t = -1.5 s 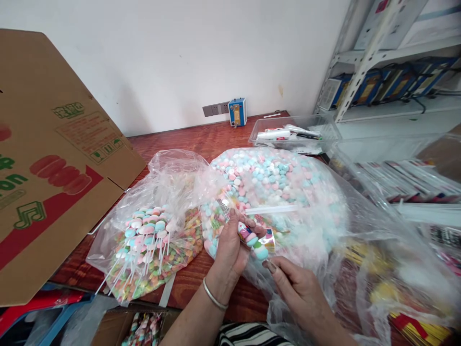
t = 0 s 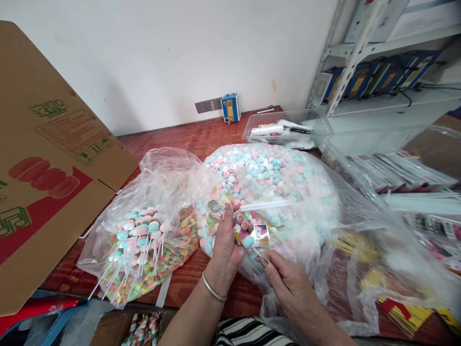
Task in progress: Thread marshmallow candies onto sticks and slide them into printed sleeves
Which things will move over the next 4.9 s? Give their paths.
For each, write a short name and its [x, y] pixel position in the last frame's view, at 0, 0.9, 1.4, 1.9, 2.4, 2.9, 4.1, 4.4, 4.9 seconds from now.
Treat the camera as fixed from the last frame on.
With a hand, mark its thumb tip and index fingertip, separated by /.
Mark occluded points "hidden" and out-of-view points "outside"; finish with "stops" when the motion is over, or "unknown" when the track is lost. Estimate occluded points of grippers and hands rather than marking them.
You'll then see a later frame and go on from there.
marshmallow candy skewer: [245, 237] [246, 226] [244, 208] [249, 218] [250, 230] [251, 220] [335, 308] [293, 241] [277, 225]
printed clear candy sleeve: [228, 217] [244, 221] [243, 205] [248, 215] [248, 227] [249, 215] [335, 297] [291, 234] [275, 221]
left hand: [231, 203]/[240, 208] [239, 206]/[244, 203] [252, 216]/[256, 214] [265, 231]/[270, 228] [262, 242]/[267, 233] [267, 240]/[268, 232] [351, 342]/outside [306, 260]/[303, 262] [290, 242]/[286, 242]
right hand: [264, 259]/[261, 272] [262, 249]/[259, 262] [260, 247]/[258, 259] [268, 236]/[259, 233] [266, 245]/[265, 256] [270, 243]/[266, 253] [335, 263]/[328, 256] [299, 223]/[292, 221] [338, 273]/[334, 276]

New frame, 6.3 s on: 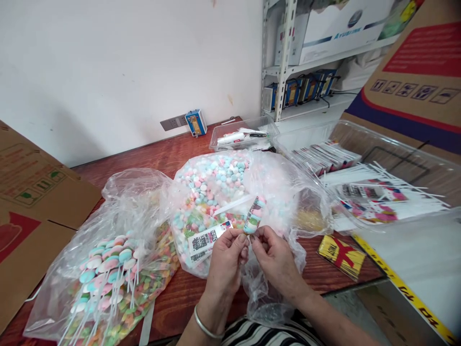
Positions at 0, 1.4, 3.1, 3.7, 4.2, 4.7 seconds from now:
marshmallow candy skewer: [253, 219] [242, 243] hidden hidden hidden hidden
printed clear candy sleeve: [254, 215] [240, 251] hidden hidden hidden hidden
gold twist tie: [250, 236] [250, 227] hidden hidden hidden hidden
printed clear candy sleeve: hidden hidden [210, 239] [206, 240] [209, 230] [212, 238]
left hand: [247, 234]/[246, 237] [233, 245]/[253, 256] outside [241, 254]/[249, 251] [208, 229]/[208, 229] [211, 234]/[206, 239]
right hand: [252, 238]/[254, 245] [252, 233]/[257, 241] [228, 228]/[225, 222] [223, 219]/[215, 215] [219, 229]/[217, 222] [224, 236]/[230, 245]

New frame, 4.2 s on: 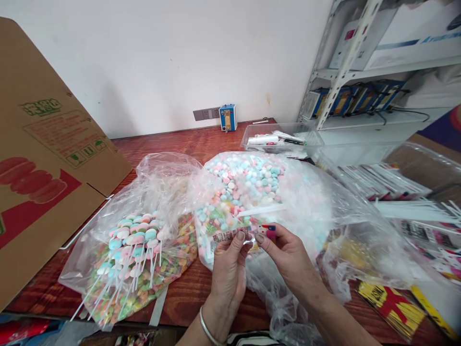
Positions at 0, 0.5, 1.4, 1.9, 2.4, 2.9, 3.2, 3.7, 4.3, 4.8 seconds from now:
printed clear candy sleeve: [243, 234] [244, 243] [242, 243] [239, 243] [238, 243] [235, 242] [233, 245] [235, 243] stops
left hand: [242, 233]/[240, 232] [245, 238]/[236, 242] [242, 238]/[236, 249] [240, 239]/[235, 246] [233, 238]/[233, 244] [226, 237]/[228, 245] [233, 240]/[230, 248] [237, 239]/[235, 239] [242, 241]/[240, 244] [236, 240]/[233, 242]
right hand: [255, 236]/[252, 228] [257, 244]/[261, 256] [262, 244]/[268, 262] [262, 246]/[266, 258] [272, 239]/[269, 249] [258, 264]/[251, 255] [256, 245]/[254, 250] [251, 245]/[243, 249] [257, 247]/[247, 247] [252, 255]/[249, 261]

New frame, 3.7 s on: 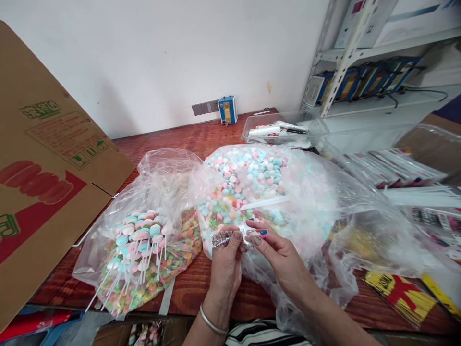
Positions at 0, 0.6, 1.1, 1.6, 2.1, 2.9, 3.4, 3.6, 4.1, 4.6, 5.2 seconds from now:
printed clear candy sleeve: [238, 235] [236, 236] [238, 233] [230, 239] [70, 342] [155, 256] [180, 244] [186, 243] [207, 233] [213, 225] [217, 221]
marshmallow candy skewer: hidden hidden hidden hidden hidden [198, 240] [235, 251] [238, 250] [245, 248] [242, 249] [239, 245]
left hand: [239, 232]/[237, 232] [244, 234]/[242, 236] [238, 233]/[235, 234] [231, 232]/[231, 234] [50, 336]/[63, 333] [140, 249]/[146, 253] [185, 233]/[188, 236] [190, 236]/[191, 239] [211, 223]/[210, 224] [220, 214]/[219, 219] [221, 213]/[221, 214]
right hand: [253, 237]/[245, 241] [259, 239]/[250, 239] [254, 247]/[252, 252] [250, 258]/[245, 242] [158, 245]/[164, 258] [223, 256]/[233, 270] [269, 273]/[278, 287] unknown

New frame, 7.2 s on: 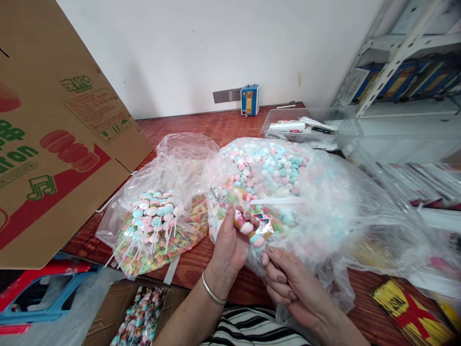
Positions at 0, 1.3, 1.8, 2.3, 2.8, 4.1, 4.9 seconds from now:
printed clear candy sleeve: [230, 210] [232, 210] [234, 213] [226, 216] [227, 220] [252, 201] [253, 228]
marshmallow candy skewer: [246, 228] [247, 226] [245, 227] [233, 225] [231, 224] [253, 206] [254, 233]
left hand: [236, 203]/[240, 214] [242, 209]/[249, 217] [245, 204]/[247, 212] [233, 198]/[233, 203] [222, 193]/[224, 191] [252, 217]/[258, 210] [272, 260]/[278, 246]
right hand: [266, 247]/[262, 262] [263, 249]/[254, 251] [260, 249]/[256, 257] [262, 258]/[257, 267] [268, 263]/[265, 274] [269, 244]/[261, 248] [268, 259]/[266, 263]

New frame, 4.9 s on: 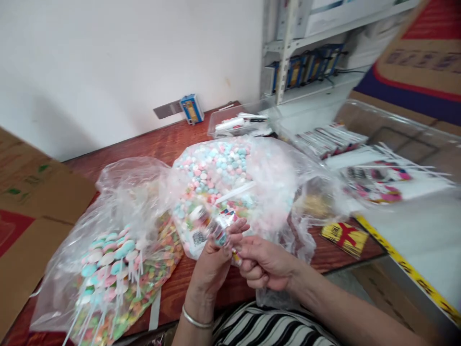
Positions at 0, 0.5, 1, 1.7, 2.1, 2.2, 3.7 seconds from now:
printed clear candy sleeve: [212, 227] [223, 212] [259, 187] [240, 192] [240, 197] [256, 201] [253, 199]
marshmallow candy skewer: [215, 231] [226, 216] [262, 192] [242, 196] [239, 202] [253, 204] [251, 204]
gold twist tie: hidden hidden hidden hidden [341, 224] [343, 224] [247, 220]
left hand: [233, 249]/[239, 233] [239, 233]/[235, 234] [277, 203]/[274, 207] [255, 205]/[254, 209] [244, 212]/[246, 218] [247, 218]/[249, 225] [245, 221]/[249, 220]
right hand: [230, 249]/[234, 253] [334, 243]/[327, 248] [277, 240]/[264, 233] [311, 215]/[308, 221] [348, 223]/[346, 225] [349, 221]/[349, 224] [250, 221]/[252, 232]

